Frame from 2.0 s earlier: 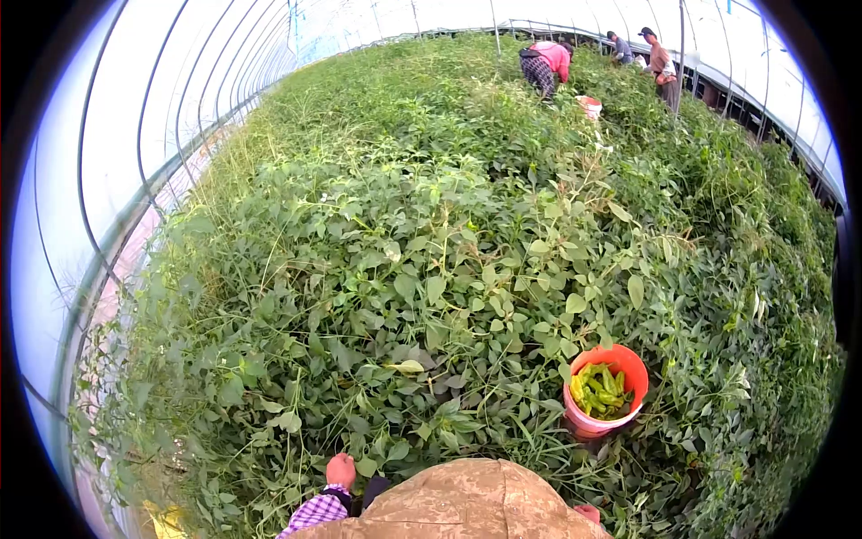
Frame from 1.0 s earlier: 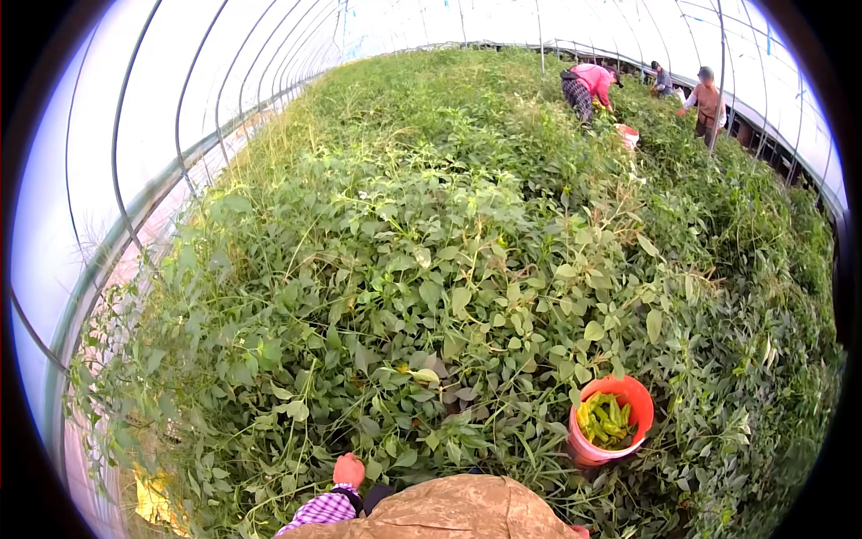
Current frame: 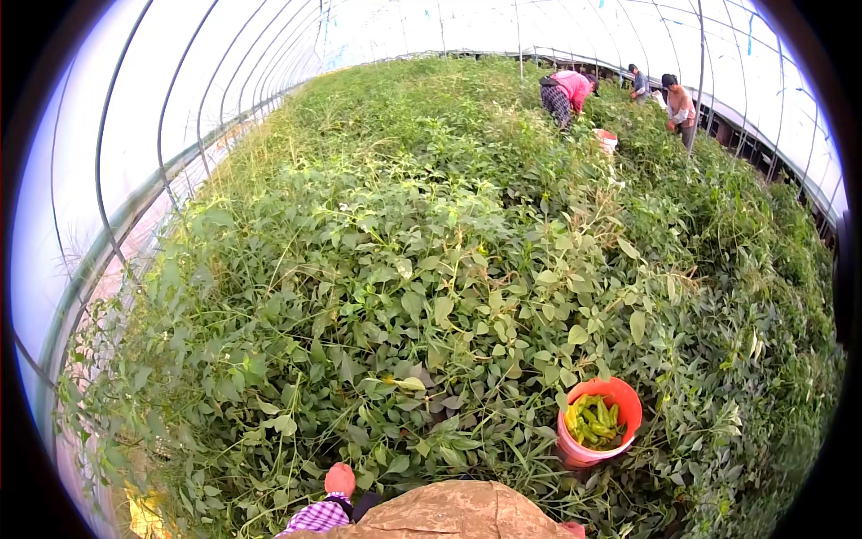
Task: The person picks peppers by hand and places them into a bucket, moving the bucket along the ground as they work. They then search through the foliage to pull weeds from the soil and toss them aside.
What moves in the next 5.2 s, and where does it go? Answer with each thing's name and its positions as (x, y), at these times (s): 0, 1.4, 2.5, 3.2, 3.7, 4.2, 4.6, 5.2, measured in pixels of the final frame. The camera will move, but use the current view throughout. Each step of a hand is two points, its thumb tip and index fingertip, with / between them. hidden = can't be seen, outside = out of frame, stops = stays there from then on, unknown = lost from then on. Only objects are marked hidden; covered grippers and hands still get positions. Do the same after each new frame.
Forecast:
left hand: (346, 461)/(345, 465) (354, 464)/(358, 465) (359, 485)/(351, 483) (354, 490)/(353, 491) (367, 495)/(364, 494) (347, 377)/(348, 367) (442, 463)/(443, 457) (376, 431)/(378, 426)
right hand: (556, 519)/(555, 523) (553, 519)/(552, 524) (555, 518)/(554, 522) (553, 519)/(554, 523) (562, 514)/(560, 517) (634, 433)/(633, 433) (541, 375)/(544, 378) (542, 341)/(546, 335)

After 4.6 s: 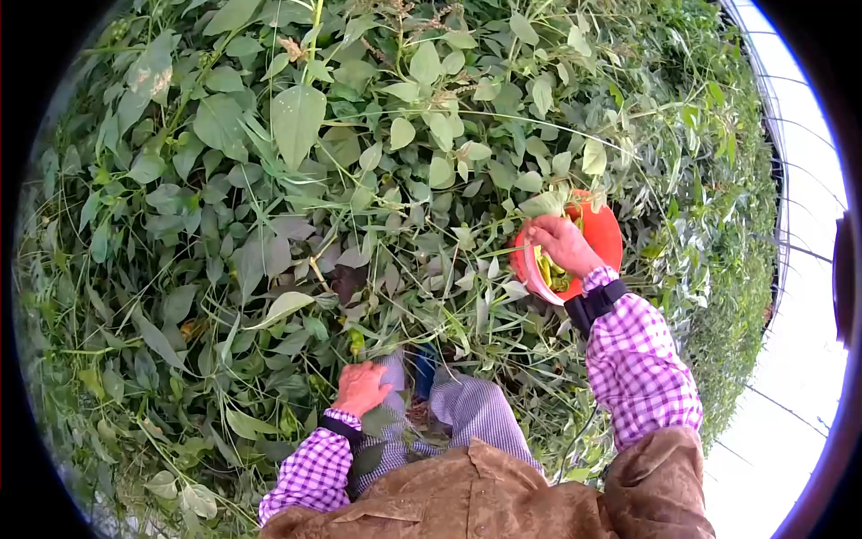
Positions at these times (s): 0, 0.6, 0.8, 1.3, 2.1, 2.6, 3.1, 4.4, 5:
tall branching broadleaf weed: (451, 108) (451, 108) (451, 108) (534, 53) hidden hidden (684, 476) hidden hidden
pale-stemmed leafy weed: hidden hidden hidden hidden hidden hidden hidden (562, 87) (636, 139)
slender light-green weed: hidden hidden hidden hidden (769, 367) (757, 351) stops
left hand: (389, 383)/(383, 365) (271, 359)/(268, 346) (250, 381)/(250, 374) (277, 380)/(274, 367) (293, 457)/(290, 431) (404, 327)/(403, 311) (356, 364)/(351, 348) (408, 404)/(396, 394) (384, 395)/(377, 383)
right hand: (530, 228)/(529, 224) (497, 133)/(500, 121) (523, 149)/(531, 157) (506, 179)/(518, 196) unknown

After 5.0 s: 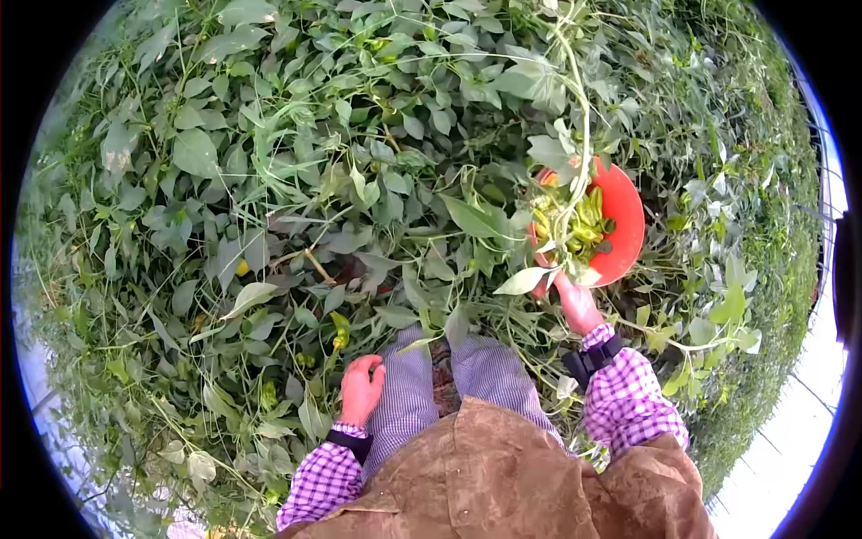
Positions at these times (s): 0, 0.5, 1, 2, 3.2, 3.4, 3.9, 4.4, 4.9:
pale-stemmed leafy weed: (582, 141) (573, 269) (772, 471) hidden hidden hidden hidden hidden hidden
long pointed green pepper: hidden hidden hidden hidden (508, 134) (463, 131) (491, 148) (497, 131) (501, 150)
left hand: (380, 365)/(377, 357) (373, 375)/(370, 366) (345, 352)/(343, 341) (313, 377)/(312, 369) (420, 247)/(419, 237) (495, 168)/(493, 144) (561, 132)/(552, 126) (561, 132)/(557, 127) (503, 117)/(497, 116)
right hand: (548, 277)/(545, 274) (573, 357)/(579, 385) (716, 471)/(700, 470) (530, 221)/(533, 216) (532, 136)/(534, 126) (538, 130)/(534, 118) (589, 113)/(591, 121) (572, 123)/(576, 146) (608, 117)/(605, 132)

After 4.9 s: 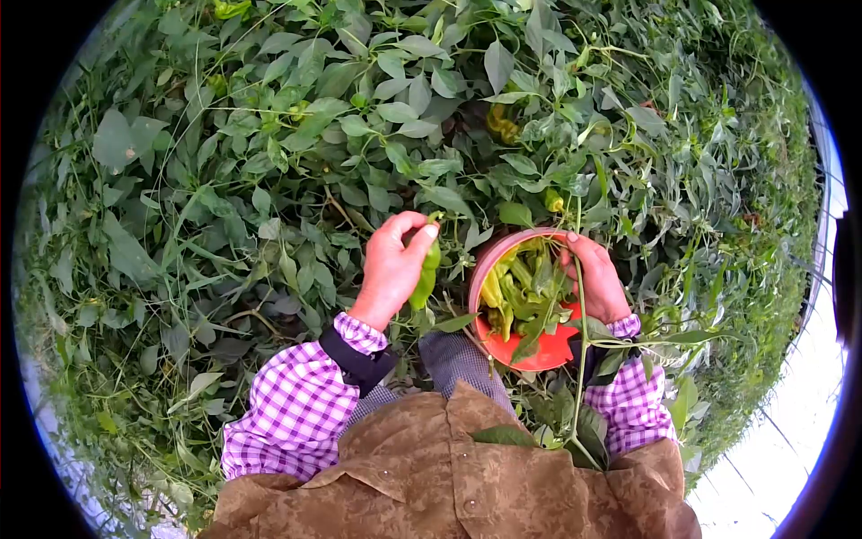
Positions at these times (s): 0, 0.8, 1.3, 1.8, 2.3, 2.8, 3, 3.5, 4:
large yellow-green pepper: (501, 124) (501, 124) (501, 124) (469, 143) (510, 143) (638, 319) hidden hidden hidden
left hand: (432, 229)/(428, 220) (546, 339)/(546, 312) (530, 333)/(529, 301) (514, 332)/(514, 303) (462, 299)/(462, 281) (381, 292)/(382, 281) (383, 297)/(384, 286) (402, 305)/(403, 297) (436, 258)/(429, 234)
right hand: (571, 230)/(562, 249) (473, 230)/(481, 227) (501, 138)/(510, 121) (491, 168)/(492, 141) (468, 207)/(472, 176) (607, 342)/(625, 330) (583, 344)/(594, 332) (476, 197)/(487, 194) (436, 225)/(437, 242)

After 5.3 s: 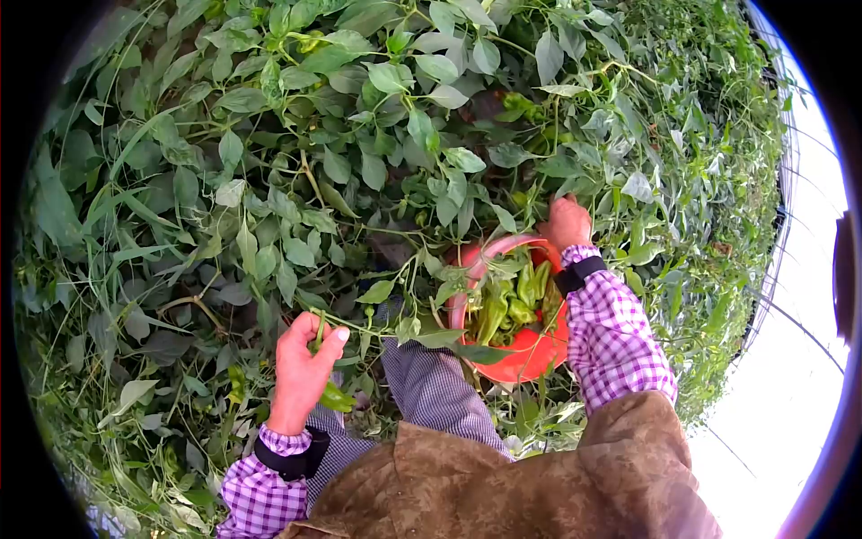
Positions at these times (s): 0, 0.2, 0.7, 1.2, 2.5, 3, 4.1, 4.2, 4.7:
tapered green pepper: (331, 392) (341, 394) (367, 331) hidden hidden hidden hidden hidden hidden
stubby light-green pepper: (545, 212) (544, 214) (630, 350) hidden hidden hidden hidden hidden hidden
wrinkled green pepper with reddish tip: (520, 105) (520, 105) (520, 105) (520, 105) (481, 196) (502, 400) hidden hidden hidden
long curved light-green pepper: hidden hidden hidden hidden hidden hidden (537, 202) (555, 270) hidden
left hand: (342, 329)/(329, 339) (354, 327)/(342, 340) (319, 295)/(340, 286) (410, 348)/(406, 322) (361, 338)/(358, 322) (326, 377)/(327, 356) (322, 406)/(321, 391) (315, 415)/(314, 399) (275, 427)/(269, 413)
right hand: (544, 218)/(555, 203) (550, 239)/(566, 220) (607, 341)/(622, 331) (601, 250)/(600, 239) (515, 184)/(506, 156) (513, 364)/(521, 325) (588, 201)/(585, 178) (602, 263)/(606, 229) (448, 308)/(448, 275)

